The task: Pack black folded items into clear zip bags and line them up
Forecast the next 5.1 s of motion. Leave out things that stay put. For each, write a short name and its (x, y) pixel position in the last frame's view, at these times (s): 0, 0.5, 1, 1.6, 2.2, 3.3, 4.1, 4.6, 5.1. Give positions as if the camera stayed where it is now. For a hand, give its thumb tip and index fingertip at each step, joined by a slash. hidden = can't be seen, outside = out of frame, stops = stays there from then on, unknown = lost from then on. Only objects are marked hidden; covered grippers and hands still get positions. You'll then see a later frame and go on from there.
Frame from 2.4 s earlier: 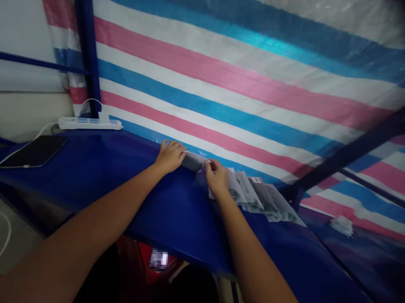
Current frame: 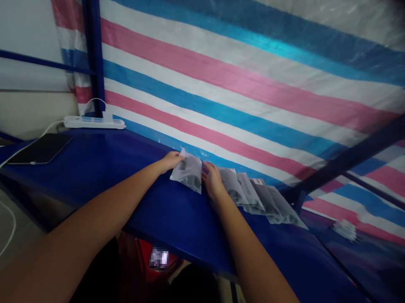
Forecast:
clear zip bag with black folded item: (189, 171) (188, 170) (188, 170) (188, 168) (190, 170) (191, 171) (195, 170) stops
right hand: (204, 162)/(205, 162) (211, 162)/(206, 162) (210, 162)/(206, 162) (197, 165)/(196, 164) (194, 166)/(195, 163) (198, 165)/(199, 163) (202, 164)/(203, 163) stops

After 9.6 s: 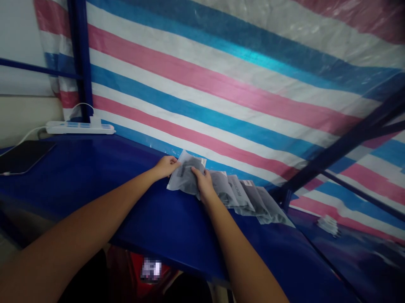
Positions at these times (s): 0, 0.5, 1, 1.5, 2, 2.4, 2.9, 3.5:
clear zip bag with black folded item: (188, 174) (189, 174) (189, 175) (188, 175) (189, 174) (190, 173) (198, 170) (204, 170)
left hand: (181, 164)/(179, 166) (181, 166)/(178, 160) (178, 169)/(180, 162) (178, 169)/(180, 162) (178, 167)/(181, 161) (177, 165)/(181, 162) (181, 166)/(183, 164) (179, 173)/(183, 169)
right hand: (192, 167)/(196, 167) (193, 168)/(197, 167) (193, 168)/(197, 167) (193, 168)/(198, 167) (194, 168)/(198, 166) (196, 167)/(201, 166) (205, 166)/(209, 168) (212, 166)/(218, 168)

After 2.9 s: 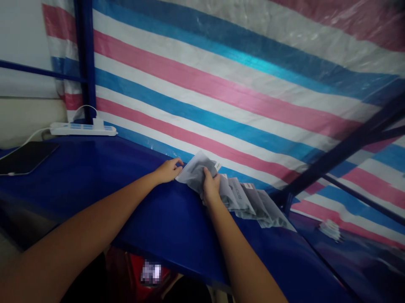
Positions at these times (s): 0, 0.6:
right hand: (206, 168)/(210, 170) (213, 168)/(218, 170)

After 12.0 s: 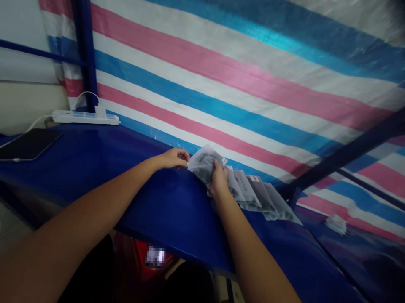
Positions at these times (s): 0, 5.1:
left hand: (187, 166)/(188, 162) (194, 154)/(187, 163)

